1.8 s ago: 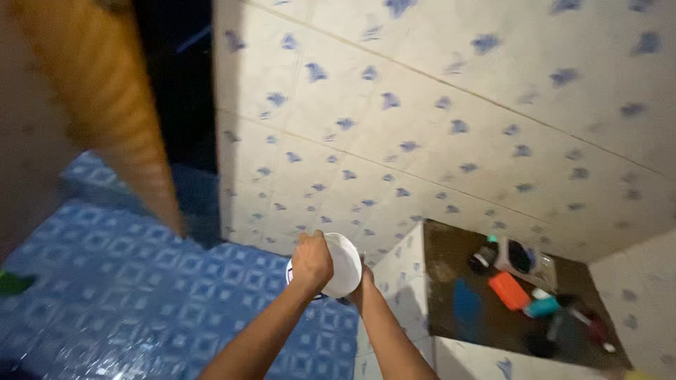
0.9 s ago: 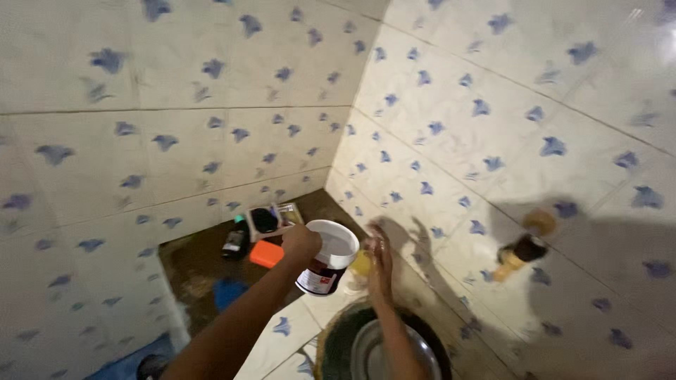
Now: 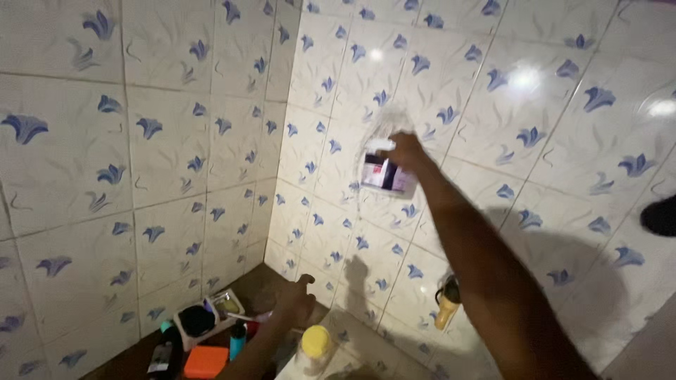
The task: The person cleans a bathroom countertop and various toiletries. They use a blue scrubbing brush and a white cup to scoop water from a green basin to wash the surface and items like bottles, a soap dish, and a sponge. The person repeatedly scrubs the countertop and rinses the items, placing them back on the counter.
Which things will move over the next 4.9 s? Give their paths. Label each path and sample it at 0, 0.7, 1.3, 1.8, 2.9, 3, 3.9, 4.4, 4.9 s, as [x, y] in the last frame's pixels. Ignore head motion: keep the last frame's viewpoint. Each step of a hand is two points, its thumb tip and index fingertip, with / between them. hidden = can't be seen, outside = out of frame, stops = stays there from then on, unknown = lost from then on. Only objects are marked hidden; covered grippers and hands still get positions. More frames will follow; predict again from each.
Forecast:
white plastic cup with purple label: [386, 169] [378, 308] [373, 376] [338, 147] [252, 243] [256, 219] outside outside outside
left hand: [304, 311]/[308, 307] [316, 319]/[317, 297] [295, 353]/[297, 337] [268, 324]/[274, 311] [196, 360]/[206, 349] [189, 350]/[199, 340] outside outside outside
right hand: [377, 156]/[389, 141] [373, 295]/[378, 284] [361, 343]/[363, 331] [334, 142]/[341, 125] [256, 322]/[258, 306] [247, 301]/[249, 285] outside/[225, 371] outside outside

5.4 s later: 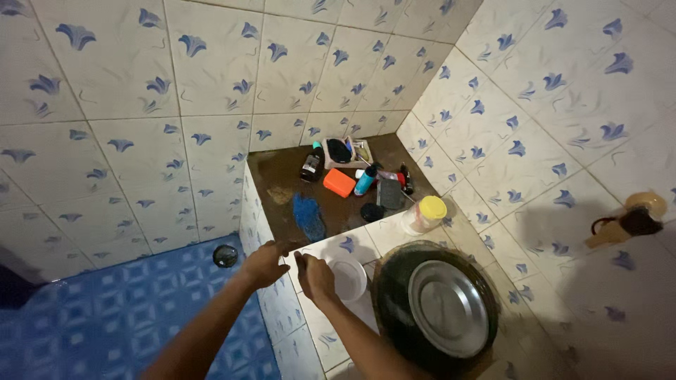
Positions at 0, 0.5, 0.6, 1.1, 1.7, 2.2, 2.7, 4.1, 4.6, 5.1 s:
blue mesh scrubber: [307, 215] [307, 215] [307, 215] [307, 215] [307, 215] [307, 215] [307, 215] [381, 138] [385, 158] [389, 150]
teal pump bottle: [365, 180] [365, 180] [365, 180] [365, 180] [365, 180] [365, 180] [365, 180] [365, 180] [369, 168] [353, 150]
left hand: [287, 269]/[292, 246] [293, 272]/[291, 255] [295, 274]/[293, 255] [294, 270]/[292, 253] [276, 258]/[273, 252] [291, 221]/[292, 213] [299, 180]/[297, 172] [351, 171]/[350, 164] [363, 200]/[364, 177] [349, 183]/[340, 164]
right hand: [297, 257]/[302, 267] [297, 270]/[299, 261] [301, 270]/[302, 261] [332, 279]/[327, 273] [330, 264]/[323, 260] [315, 217]/[306, 206] [313, 199]/[313, 196] [383, 137]/[392, 135] [373, 168]/[381, 158] [381, 169]/[382, 155]

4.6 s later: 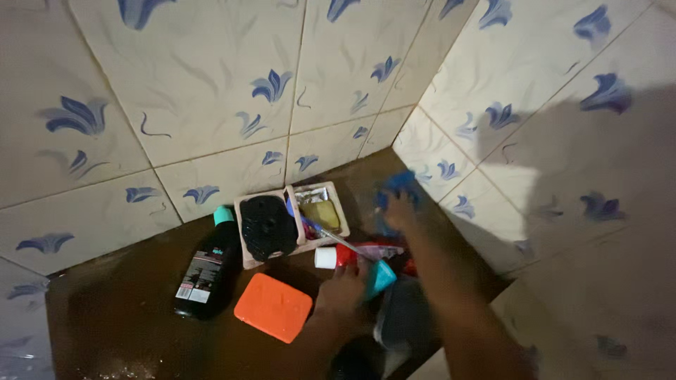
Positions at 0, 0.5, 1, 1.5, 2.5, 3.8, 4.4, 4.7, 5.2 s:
blue mesh scrubber: [397, 196] [408, 186] [381, 204] [369, 202] [470, 234] [417, 228] [428, 246] [421, 262] [421, 262]
teal pump bottle: [378, 278] [324, 247] [323, 248] [316, 247] [319, 261] [325, 278] [333, 285] [330, 294] [311, 331]
left hand: [367, 317]/[362, 259] [330, 283]/[306, 241] [334, 278]/[303, 244] [330, 280]/[301, 244] [326, 288]/[307, 250] [327, 291]/[318, 265] [334, 305]/[321, 278] [345, 307]/[308, 276] outside/[304, 375]
right hand: [376, 213]/[388, 191] [393, 219]/[392, 191] [387, 232]/[386, 213] [395, 231]/[381, 211] [432, 252]/[425, 233] [436, 266]/[422, 237] [437, 275]/[426, 246] [439, 258]/[433, 236] outside

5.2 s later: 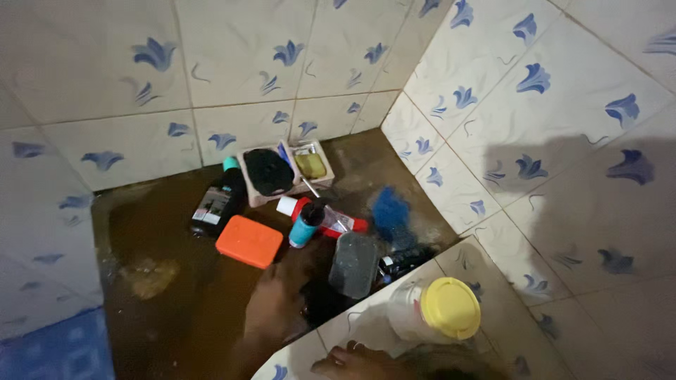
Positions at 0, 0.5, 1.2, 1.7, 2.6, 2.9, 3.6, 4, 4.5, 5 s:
left hand: [297, 297]/[293, 275] [286, 306]/[280, 288] outside unknown
right hand: outside/[320, 374] outside outside unknown

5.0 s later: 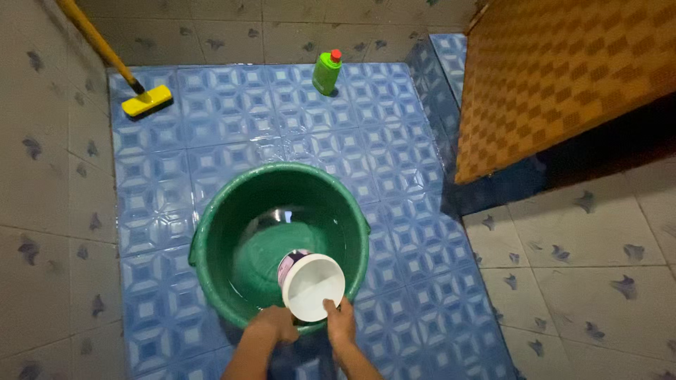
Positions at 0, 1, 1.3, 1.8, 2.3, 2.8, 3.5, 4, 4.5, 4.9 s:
white plastic cup with purple label: [311, 284] [289, 247] [285, 238] [348, 280] outside outside hidden outside outside outside
green plastic basin: [281, 247] [270, 218] [270, 218] [270, 218] hidden hidden hidden hidden hidden hidden
left hand: [292, 334]/[288, 324] [254, 263]/[258, 247] [252, 205]/[243, 215] [323, 244]/[321, 242] outside outside unknown
right hand: [327, 298]/[331, 294] [301, 253]/[299, 227] [308, 249]/[311, 227] [394, 295]/[392, 258] outside outside outside outside outside outside

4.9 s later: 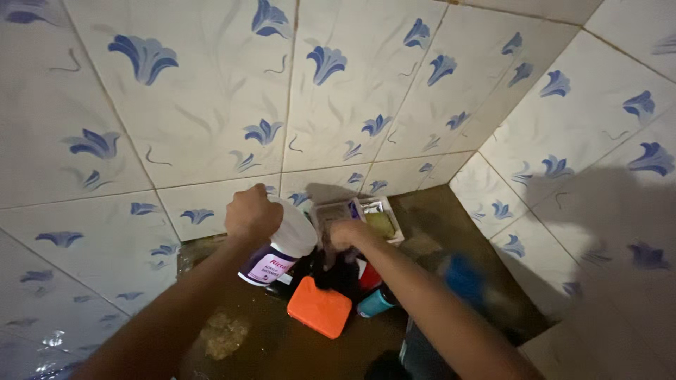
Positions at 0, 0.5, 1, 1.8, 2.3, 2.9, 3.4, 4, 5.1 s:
white plastic cup with purple label: [279, 245] [274, 246] [292, 225] [330, 217] [330, 224] [327, 229] [321, 231] [323, 232] [315, 238]
black scouring sponge: [338, 274] [329, 303] stops
metal back scratcher with blue ends: hidden hidden hidden [390, 268] [387, 261] [527, 235] [504, 191] [463, 251] [472, 293]
yellow soap bar: [380, 225] [380, 225] [380, 225] [380, 225] [380, 225] [380, 225] [380, 225] [380, 225] [449, 275]
pink two-compartment soap dish: [359, 224] [352, 231] [360, 239] [364, 233] [386, 241] stops
left hand: [271, 209]/[264, 201] [267, 210]/[261, 203] [319, 197]/[310, 192] [322, 187]/[313, 188] [323, 194]/[317, 190] [317, 200]/[311, 185] [312, 209]/[306, 192] [310, 211]/[303, 195] [303, 220]/[297, 204]
right hand: [340, 242]/[343, 237] [327, 232]/[329, 220] [339, 232]/[339, 213] [371, 242]/[372, 210] [375, 229]/[372, 219] [425, 229]/[415, 235] [423, 234]/[411, 236] [431, 237]/[424, 226] [429, 251]/[430, 249]

